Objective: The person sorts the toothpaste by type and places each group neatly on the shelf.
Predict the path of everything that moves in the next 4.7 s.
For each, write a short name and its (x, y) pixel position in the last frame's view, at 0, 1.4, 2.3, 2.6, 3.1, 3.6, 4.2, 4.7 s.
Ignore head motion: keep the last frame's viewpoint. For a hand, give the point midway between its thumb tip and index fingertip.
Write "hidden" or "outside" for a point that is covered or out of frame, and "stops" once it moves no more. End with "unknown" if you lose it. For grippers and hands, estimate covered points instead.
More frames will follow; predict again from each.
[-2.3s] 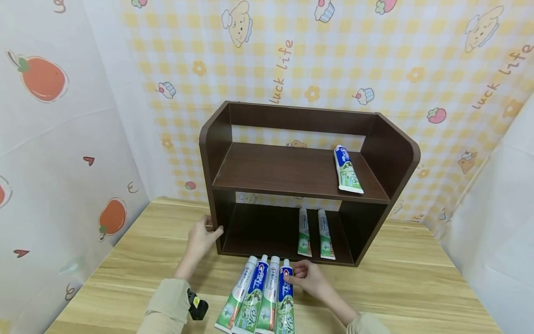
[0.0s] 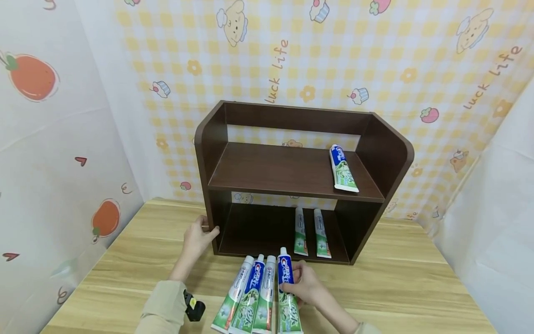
blue and green Crest toothpaste tube: (288, 293) (300, 260) (300, 229) (300, 214) (299, 185) (299, 173) (297, 167) (298, 167)
right hand: (282, 282) (294, 242) (298, 210) (298, 198) (297, 171) (297, 161) (296, 159) (301, 157)

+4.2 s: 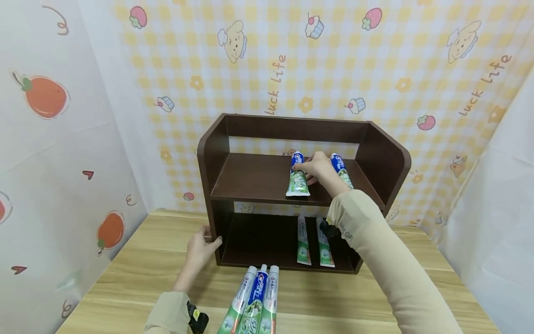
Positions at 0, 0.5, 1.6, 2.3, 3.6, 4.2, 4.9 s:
right hand: (297, 167) (301, 165) (299, 202) (286, 240) (268, 291) (266, 297) (266, 302)

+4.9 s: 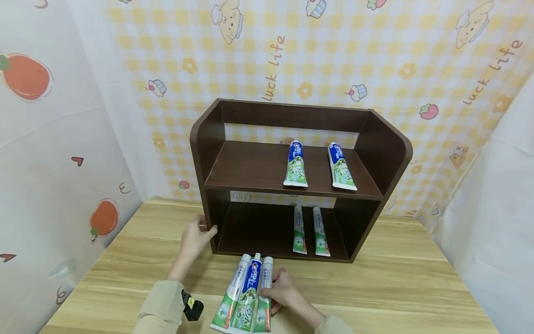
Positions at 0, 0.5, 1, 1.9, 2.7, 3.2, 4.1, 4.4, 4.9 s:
silver and green toothpaste tube: (264, 296) (270, 291) (271, 273) (269, 244) (271, 233) stops
right hand: (262, 292) (268, 284) (269, 265) (268, 236) (270, 225) (271, 225) (276, 227) (276, 234) (268, 252)

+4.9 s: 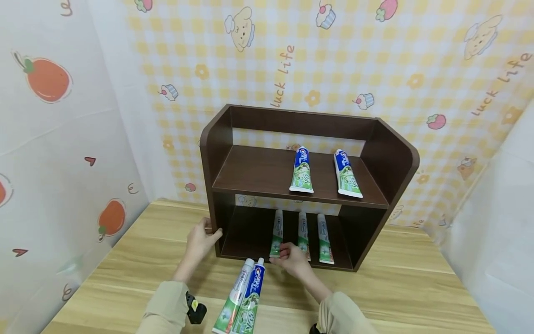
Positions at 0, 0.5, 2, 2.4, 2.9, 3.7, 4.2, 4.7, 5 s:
blue and green Crest toothpaste tube: (251, 299) (251, 299) (251, 295) (251, 295) (254, 291) (259, 280) (259, 265) (259, 245) (257, 224)
right hand: (272, 256) (261, 278) (248, 291) (247, 293) (250, 290) (254, 269) (253, 251) (253, 229) (253, 208)

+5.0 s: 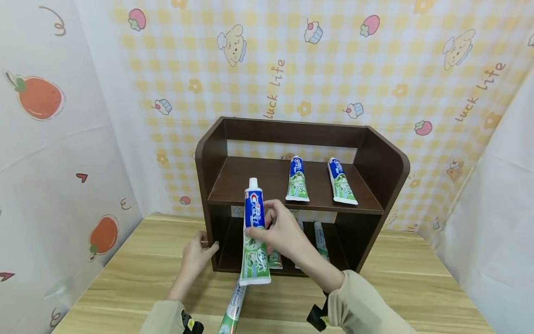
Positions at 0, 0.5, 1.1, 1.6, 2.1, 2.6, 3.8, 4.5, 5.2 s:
blue and green Crest toothpaste tube: (255, 234) (255, 198) (255, 175) (252, 166) (248, 173) (250, 178) stops
right hand: (250, 218) (253, 187) (252, 165) (250, 156) (244, 166) (248, 170) (260, 176) (261, 210) (259, 237)

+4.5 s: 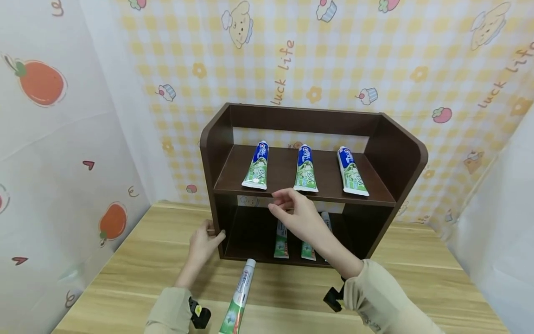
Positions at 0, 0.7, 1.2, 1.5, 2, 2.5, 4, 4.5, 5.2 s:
silver and green toothpaste tube: (239, 299) (239, 299) (239, 299) (239, 299) (239, 299) (238, 298) (249, 301) (254, 297) (256, 285)
right hand: (268, 203) (266, 230) (259, 249) (253, 263) (247, 283) (238, 289) (240, 294) (247, 288) (250, 274)

